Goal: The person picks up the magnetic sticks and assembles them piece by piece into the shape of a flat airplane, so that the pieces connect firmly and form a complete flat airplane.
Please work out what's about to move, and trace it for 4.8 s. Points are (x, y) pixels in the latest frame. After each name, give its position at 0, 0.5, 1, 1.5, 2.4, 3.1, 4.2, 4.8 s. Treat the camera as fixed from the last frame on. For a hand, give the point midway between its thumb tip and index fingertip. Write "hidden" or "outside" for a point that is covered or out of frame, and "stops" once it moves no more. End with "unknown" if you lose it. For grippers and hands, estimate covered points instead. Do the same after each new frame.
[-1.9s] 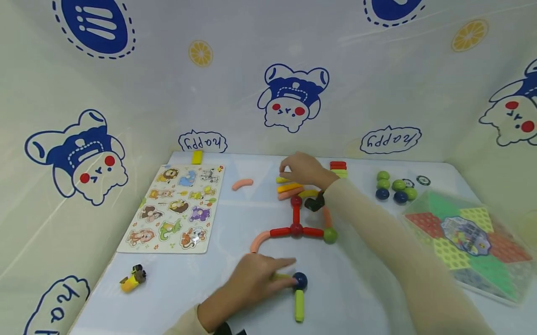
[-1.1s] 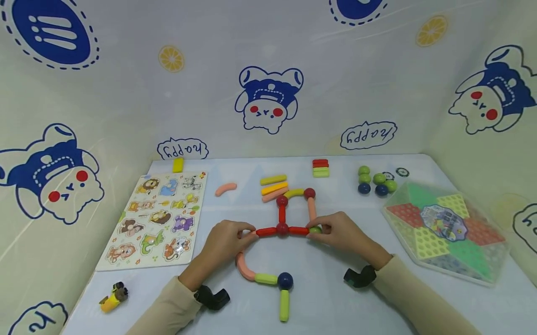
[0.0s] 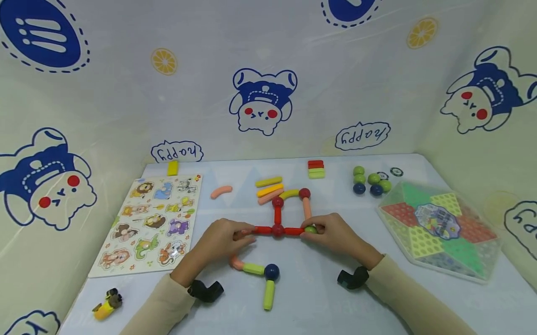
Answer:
dark blue magnetic ball: (359, 188) (359, 188) (359, 188) hidden hidden (364, 193) (278, 323) (279, 319)
left hand: (255, 241) (274, 273) (277, 272) stops
right hand: (299, 235) (299, 234) (305, 228) (324, 189) (343, 178) (359, 196) (274, 326) (273, 323)

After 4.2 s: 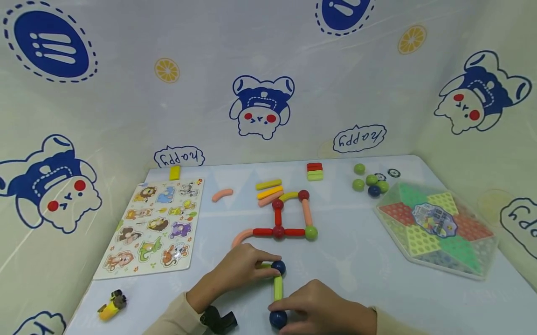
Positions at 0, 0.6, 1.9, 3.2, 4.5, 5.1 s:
left hand: (280, 269) (279, 269) (280, 317) stops
right hand: (275, 322) (274, 319) (332, 217) (317, 178) (238, 185) (235, 197)

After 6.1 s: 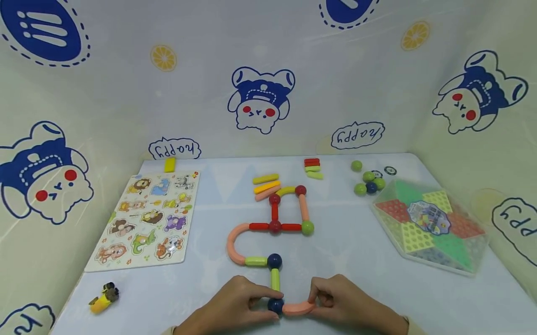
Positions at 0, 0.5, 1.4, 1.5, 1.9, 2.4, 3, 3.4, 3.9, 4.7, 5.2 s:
curved pink magnetic stick: (298, 309) (298, 312) (299, 319) stops
green magnetic ball: (360, 189) (360, 189) (360, 189) (360, 189) (360, 189) (360, 189) (350, 207) (328, 239) (308, 260) (321, 306) (316, 301)
left hand: (278, 310) (281, 313) (290, 322) stops
right hand: (309, 310) (300, 312) (304, 318) (307, 304) (346, 214) (361, 186) (351, 208) (341, 241) (303, 264) (319, 308) (316, 304)

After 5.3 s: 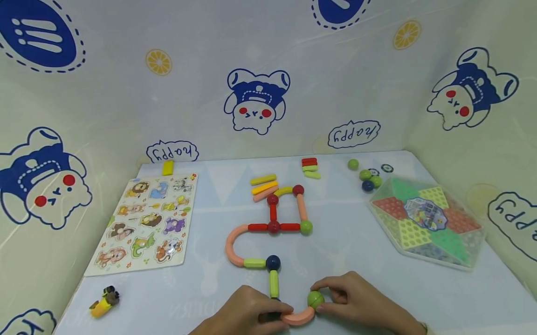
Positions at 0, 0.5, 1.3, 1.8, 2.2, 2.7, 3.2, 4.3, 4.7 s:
straight pink magnetic stick: (266, 194) (266, 194) (266, 194) (266, 194) (266, 194) (263, 192) (266, 185) (321, 264) (312, 268)
left hand: (289, 320) (299, 315) (319, 307) stops
right hand: (315, 302) (318, 305) (323, 194) (309, 177) (273, 190) (266, 193) (272, 189) (321, 274) (315, 271)

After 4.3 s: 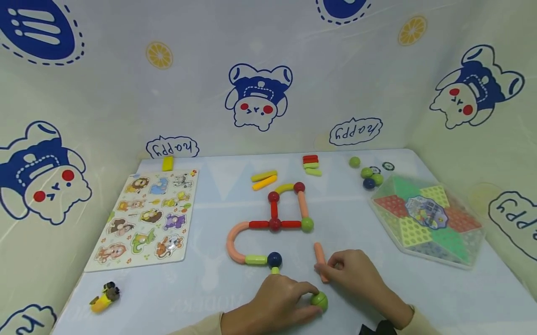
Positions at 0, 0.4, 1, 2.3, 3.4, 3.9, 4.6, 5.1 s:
straight pink magnetic stick: (321, 262) (313, 266) (311, 263) (317, 273) stops
dark blue magnetic ball: (369, 183) (369, 183) (369, 183) (369, 183) (368, 184) (363, 192) (313, 240) (310, 245)
right hand: (322, 272) (315, 269) (301, 251) (309, 252) (370, 182) (361, 194) (312, 241) (308, 247)

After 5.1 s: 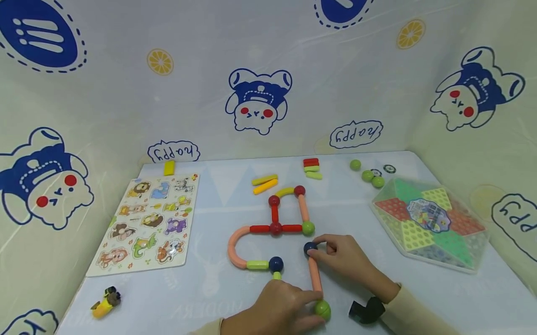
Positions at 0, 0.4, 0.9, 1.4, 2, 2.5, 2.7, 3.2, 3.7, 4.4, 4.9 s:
dark blue magnetic ball: (310, 248) (314, 253) (313, 254) (312, 254) (312, 254) (312, 254) (312, 254) (312, 254) (312, 254) (314, 262) (314, 260)
short light green magnetic stick: (314, 175) (314, 175) (314, 175) (314, 175) (313, 175) (314, 176) (318, 183) (304, 230) (296, 255) (296, 263) (296, 261)
left hand: (320, 306) (280, 264) (277, 266) (277, 266) (277, 265) (278, 265) (278, 266) (278, 265) (279, 266) (279, 265) (304, 260)
right hand: (308, 251) (313, 255) (312, 255) (323, 214) (317, 175) (316, 179) (321, 187) (309, 233) (300, 257) (299, 264) (318, 233)

